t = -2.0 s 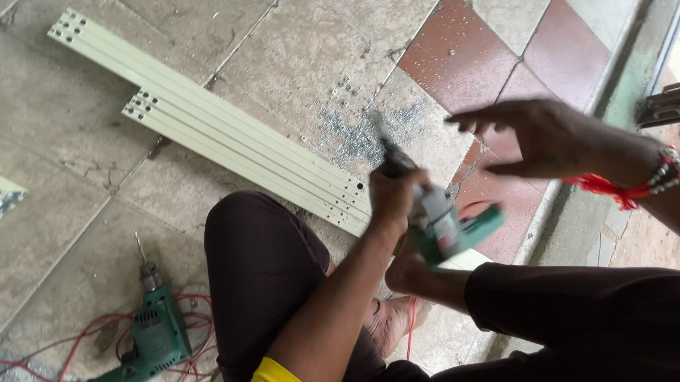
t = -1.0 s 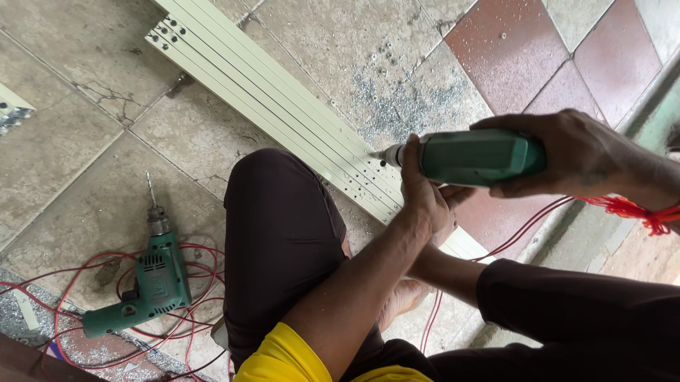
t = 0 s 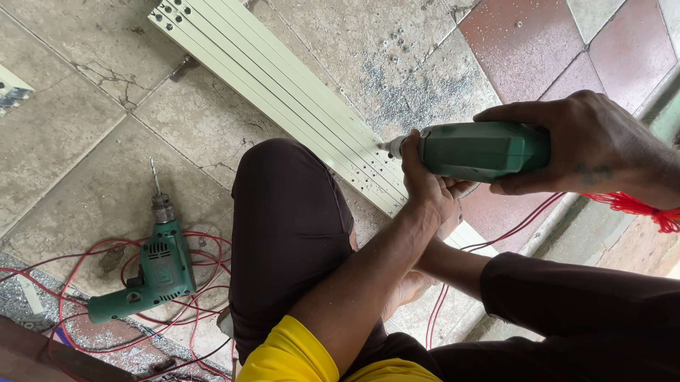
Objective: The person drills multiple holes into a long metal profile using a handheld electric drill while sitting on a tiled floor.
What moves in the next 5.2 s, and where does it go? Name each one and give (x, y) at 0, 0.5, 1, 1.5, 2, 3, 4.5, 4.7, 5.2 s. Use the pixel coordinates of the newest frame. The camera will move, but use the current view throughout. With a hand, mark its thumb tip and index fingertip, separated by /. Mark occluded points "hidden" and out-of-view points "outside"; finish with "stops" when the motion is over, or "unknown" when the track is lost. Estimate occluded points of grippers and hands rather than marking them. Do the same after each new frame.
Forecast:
green and silver electric drill with hole cutter bit: (467, 151) (470, 162) (466, 146) (465, 164) (466, 144) (457, 147) (487, 182) (481, 182) (474, 176)
left hand: (408, 137)/(453, 140) (417, 142)/(446, 147) (409, 137)/(442, 139) (412, 144)/(443, 142) (408, 135)/(441, 132) (398, 141)/(435, 129) (440, 152)/(462, 164) (429, 154)/(461, 167) (421, 152)/(458, 161)
right hand: (495, 191)/(490, 123) (498, 201)/(490, 135) (495, 186)/(490, 118) (500, 203)/(487, 139) (502, 185)/(491, 113) (496, 189)/(481, 117) (524, 232)/(498, 160) (515, 221)/(492, 158) (508, 217)/(481, 152)

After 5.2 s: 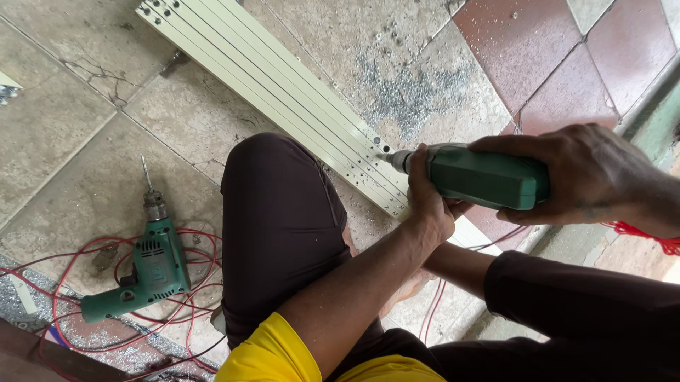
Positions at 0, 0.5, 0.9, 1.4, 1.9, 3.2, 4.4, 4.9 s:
green and silver electric drill with hole cutter bit: (471, 175) (471, 177) (475, 164) (462, 172) (463, 184) (455, 181) (455, 182) (470, 162)
left hand: (417, 150)/(454, 159) (418, 151)/(449, 156) (421, 145)/(453, 155) (407, 152)/(444, 151) (408, 160)/(438, 159) (402, 158)/(439, 154) (402, 160)/(443, 152) (414, 147)/(434, 151)
right hand: (505, 218)/(478, 151) (502, 217)/(476, 151) (510, 197)/(487, 136) (501, 215)/(477, 141) (499, 227)/(467, 161) (494, 228)/(470, 154) (497, 233)/(468, 158) (511, 201)/(492, 133)

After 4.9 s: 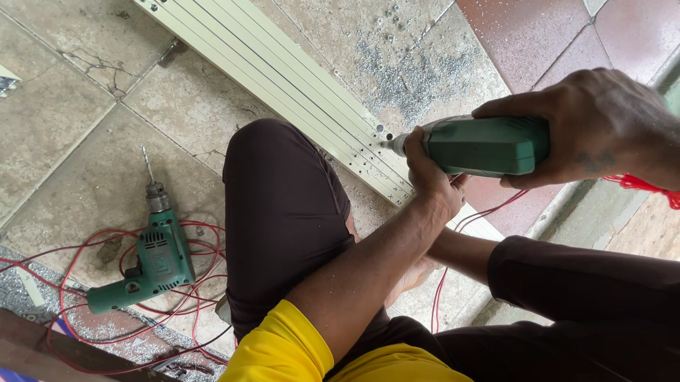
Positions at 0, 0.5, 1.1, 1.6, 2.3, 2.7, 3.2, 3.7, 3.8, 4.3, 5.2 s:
green and silver electric drill with hole cutter bit: (471, 145) (472, 160) (468, 159) (471, 161) (484, 188) (488, 180) (483, 185) (485, 182) (485, 183) (481, 182) (494, 202)
thin dark metal nail: hidden hidden hidden hidden hidden hidden hidden (406, 103) (405, 102) (406, 102) (579, 165)
left hand: (413, 132)/(434, 137) (416, 139)/(436, 143) (412, 139)/(431, 142) (413, 140)/(435, 144) (474, 145)/(475, 139) (498, 192)/(498, 174) (499, 183)/(487, 179) (501, 185)/(485, 185) (501, 185)/(485, 185) (500, 188)/(485, 184) (509, 205)/(500, 199)
right hand: (513, 184)/(493, 115) (511, 196)/(486, 132) (504, 204)/(481, 132) (508, 199)/(485, 128) (560, 234)/(513, 186) (523, 180)/(508, 146) (504, 151)/(501, 139) (419, 108)/(415, 112) (417, 106)/(413, 109) (417, 110)/(422, 111) (593, 160)/(594, 155)

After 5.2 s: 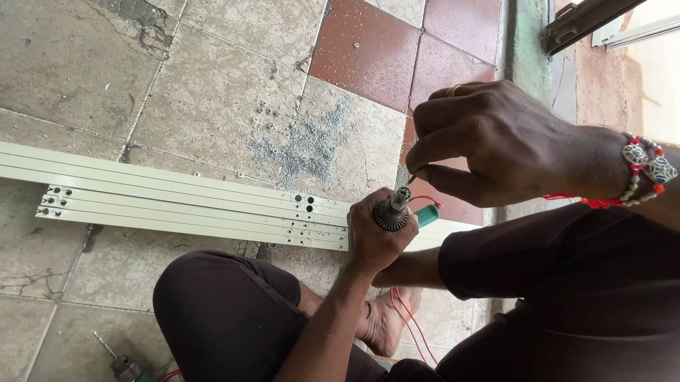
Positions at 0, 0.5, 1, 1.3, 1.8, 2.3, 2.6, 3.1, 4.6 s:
thin dark metal nail: (411, 179) (409, 187) (409, 186) (411, 186) (413, 186) (391, 138) (379, 169) (384, 179) (384, 182)
right hand: (417, 171)/(417, 165) (415, 184)/(427, 178) (411, 183)/(429, 178) (416, 183)/(428, 176) (419, 177)/(431, 179) (412, 134)/(395, 142) (409, 200)/(392, 185) (416, 197)/(403, 193) (424, 203)/(406, 191)

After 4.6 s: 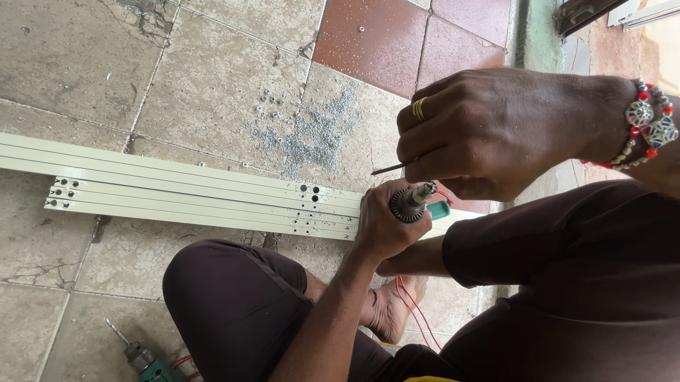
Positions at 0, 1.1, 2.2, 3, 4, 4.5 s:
green and silver electric drill with hole cutter bit: (414, 209) (405, 204) (402, 201) (405, 203) (416, 208) (419, 210)
thin dark metal nail: (391, 168) (408, 155) (401, 157) (381, 148) (383, 170) (389, 179)
left hand: (429, 212)/(417, 203) (418, 203)/(409, 196) (411, 196)/(408, 187) (418, 201)/(411, 192) (428, 213)/(418, 201) (431, 216)/(424, 192)
right hand: (432, 190)/(413, 178) (433, 142)/(416, 142) (405, 147)/(400, 162) (410, 177)/(399, 165) (442, 185)/(433, 178) (455, 187)/(429, 183)

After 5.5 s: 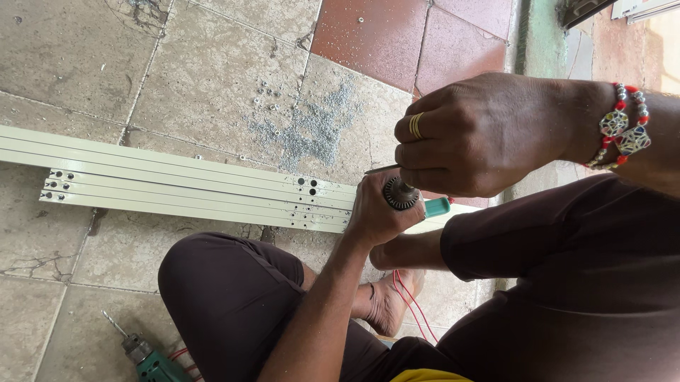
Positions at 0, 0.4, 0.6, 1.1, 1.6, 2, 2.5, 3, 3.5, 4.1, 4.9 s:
thin dark metal nail: (384, 169) (392, 122) (416, 149) (411, 149) (383, 143) (414, 149) (399, 146) (409, 131) (405, 150) (402, 150) (412, 161)
left hand: (423, 200)/(411, 195) (420, 202)/(408, 195) (415, 198)/(404, 192) (408, 197)/(403, 181) (418, 196)/(410, 187) (409, 194)/(406, 181) (407, 192)/(402, 183) (408, 200)/(405, 187) (406, 193)/(401, 182) (409, 195)/(404, 182) (414, 201)/(410, 187)
right hand: (415, 177)/(412, 162) (418, 126)/(397, 121) (432, 138)/(423, 134) (423, 143)/(421, 135) (402, 131)/(398, 143) (422, 142)/(422, 139) (408, 143)/(413, 141) (415, 125)/(406, 119) (413, 152)/(408, 141) (407, 146)/(408, 138) (414, 151)/(416, 154)

